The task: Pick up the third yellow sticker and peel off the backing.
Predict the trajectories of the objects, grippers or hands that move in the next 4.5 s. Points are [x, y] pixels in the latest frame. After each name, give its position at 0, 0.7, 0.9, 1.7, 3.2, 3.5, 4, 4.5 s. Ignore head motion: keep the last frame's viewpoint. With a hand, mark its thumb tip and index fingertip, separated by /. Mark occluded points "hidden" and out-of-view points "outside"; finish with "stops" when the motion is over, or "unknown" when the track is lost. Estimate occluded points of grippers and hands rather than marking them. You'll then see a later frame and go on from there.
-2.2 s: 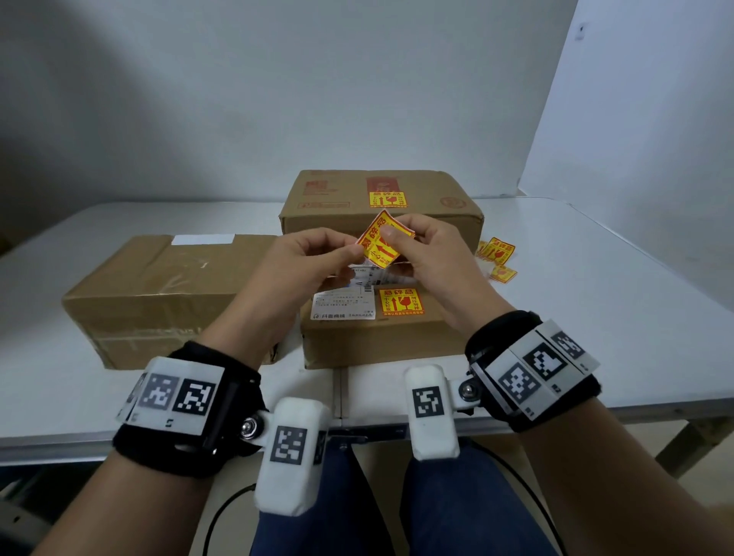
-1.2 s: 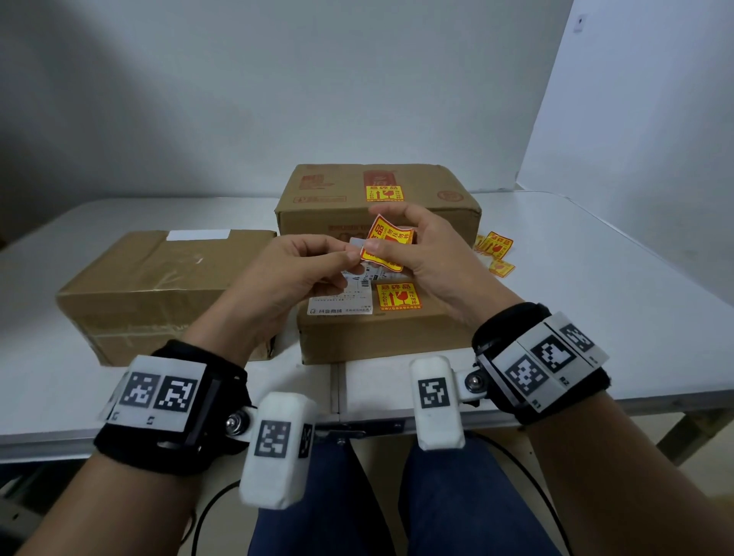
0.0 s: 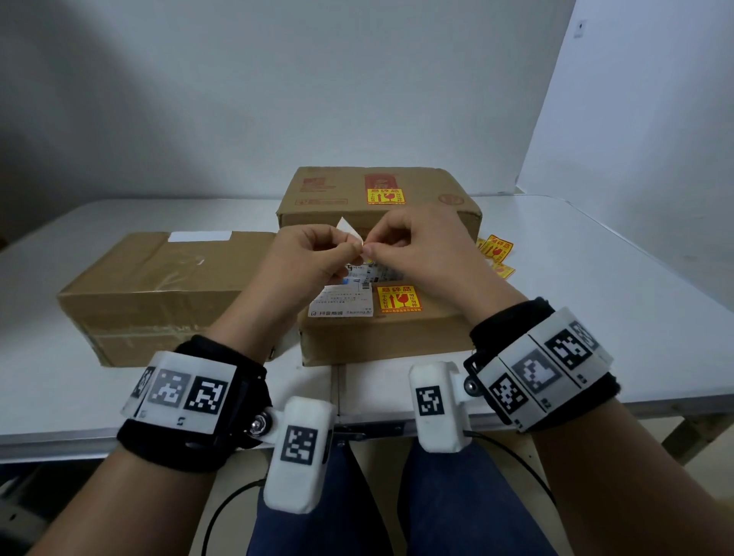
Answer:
yellow fragile sticker: [352, 235] [369, 251] [369, 255] [372, 250] [372, 250] [363, 252] [365, 264] [378, 234]
left hand: [359, 240]/[365, 249] [366, 245]/[368, 249] [367, 242]/[369, 249] [370, 236]/[369, 232] [348, 238]/[354, 238] [348, 234]/[347, 235] [363, 249]/[360, 232] [382, 250]/[386, 234]
right hand: [359, 241]/[362, 247] [369, 246]/[366, 252] [371, 247]/[368, 253] [373, 236]/[368, 240] [384, 236]/[382, 229] [383, 247]/[379, 240] [385, 254]/[378, 262] [395, 237]/[382, 238]

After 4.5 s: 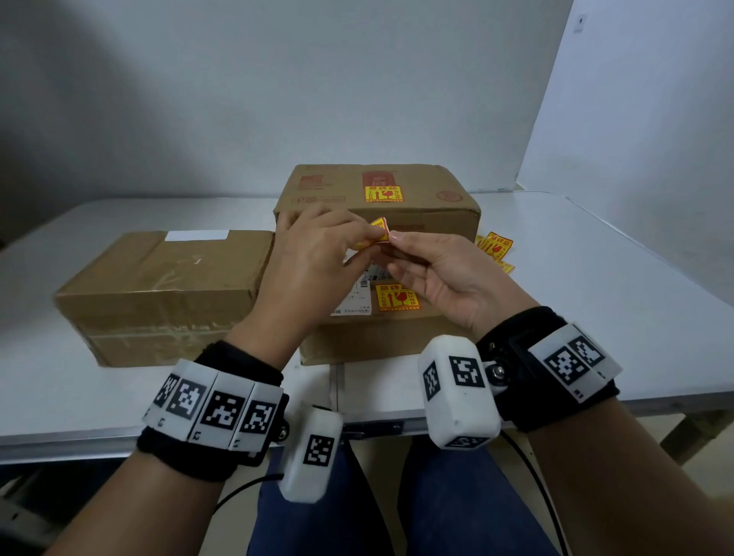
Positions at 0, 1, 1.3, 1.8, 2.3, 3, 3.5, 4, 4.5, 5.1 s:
yellow fragile sticker: [376, 232] [379, 234] [380, 234] [380, 241] [376, 226] [369, 244] [358, 258] [359, 246] stops
left hand: [380, 248]/[384, 232] [364, 239]/[375, 233] [367, 238]/[377, 234] [375, 238]/[379, 224] [374, 236]/[371, 228] [363, 247]/[362, 258] [366, 245]/[362, 264] [346, 244]/[350, 249] [360, 243]/[361, 250] [354, 239]/[358, 247]
right hand: [392, 235]/[380, 236] [384, 243]/[372, 238] [384, 241]/[373, 235] [384, 240]/[376, 238] [374, 242]/[369, 243] [370, 254]/[369, 260] [364, 248]/[366, 253] [369, 245]/[367, 249] [368, 249]/[362, 252] [369, 240]/[361, 254]

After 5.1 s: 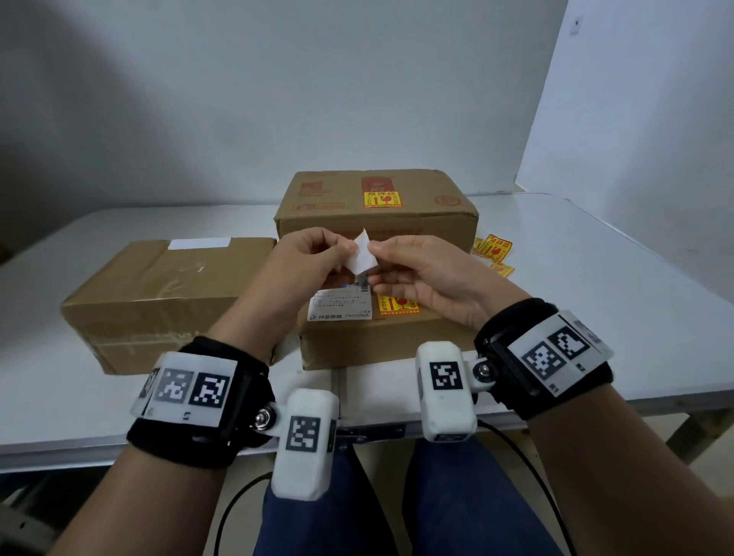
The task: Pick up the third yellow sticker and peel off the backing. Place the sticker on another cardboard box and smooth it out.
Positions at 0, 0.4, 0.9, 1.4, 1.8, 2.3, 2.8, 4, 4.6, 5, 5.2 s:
yellow fragile sticker: [361, 254] [374, 264] [363, 260] [357, 241] [352, 226] [339, 216] [271, 192] [245, 173] [207, 193] [202, 239] [197, 247]
white sticker backing paper: hidden hidden hidden hidden [368, 234] [372, 227] [444, 224] hidden hidden hidden hidden
left hand: [353, 245]/[357, 253] [377, 237]/[377, 256] [362, 241]/[364, 253] [346, 225]/[356, 239] [341, 211]/[348, 224] [322, 200]/[324, 223] [259, 181]/[265, 199] [230, 142]/[254, 177] [196, 214]/[201, 206] [183, 253]/[190, 247] [180, 260]/[186, 256]
right hand: [368, 246]/[361, 259] [371, 245]/[369, 256] [370, 238]/[365, 249] [378, 232]/[369, 242] [380, 225]/[374, 233] [390, 222]/[384, 230] [456, 211]/[456, 219] [253, 173]/[245, 170] [214, 196]/[214, 191] [205, 227]/[212, 233] [201, 241]/[206, 245]

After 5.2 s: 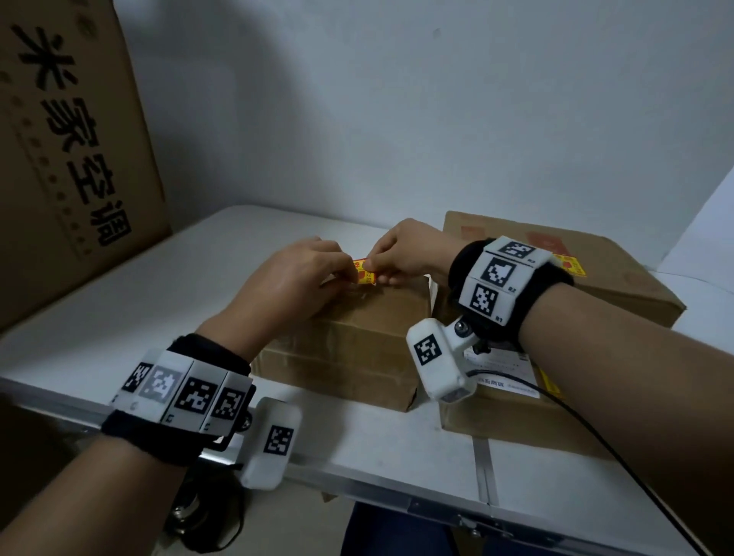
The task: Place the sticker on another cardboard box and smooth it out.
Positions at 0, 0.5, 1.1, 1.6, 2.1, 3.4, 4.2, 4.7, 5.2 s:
yellow fragile sticker: [364, 273] [359, 278] [359, 281] [359, 284] [359, 285] [360, 285] [366, 287] [362, 285] [358, 287]
left hand: [351, 284]/[356, 281] [342, 286]/[351, 283] [341, 287]/[354, 284] [344, 287]/[353, 286] [340, 285]/[352, 287] [331, 280]/[351, 286] [333, 282]/[358, 286] [334, 284]/[361, 286] [312, 279]/[340, 293]
right hand: [365, 267]/[366, 270] [365, 272]/[369, 273] [363, 277]/[371, 278] [362, 279]/[374, 277] [384, 273]/[378, 276] [394, 297]/[365, 272] [394, 302]/[373, 305] [388, 306]/[366, 312] [384, 306]/[349, 288]

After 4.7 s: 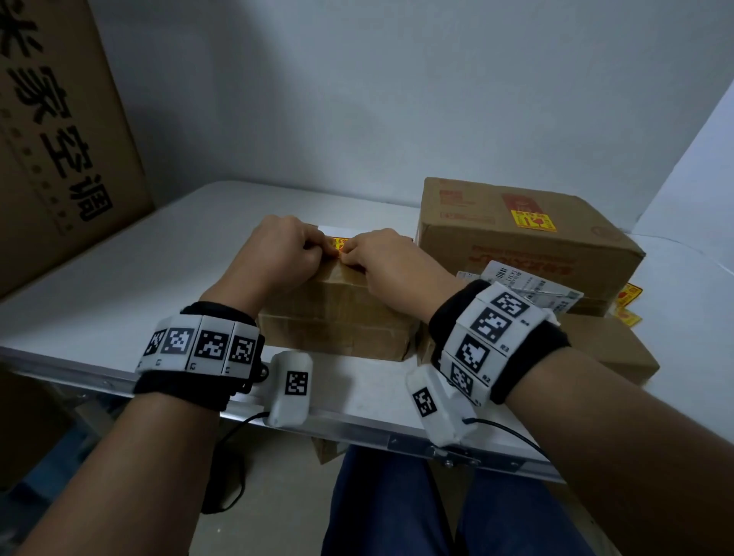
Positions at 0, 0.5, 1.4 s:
left hand: [313, 245]/[339, 248] [291, 241]/[319, 254] [290, 237]/[314, 248]
right hand: [365, 265]/[345, 272] [361, 264]/[327, 249] [369, 253]/[345, 256]

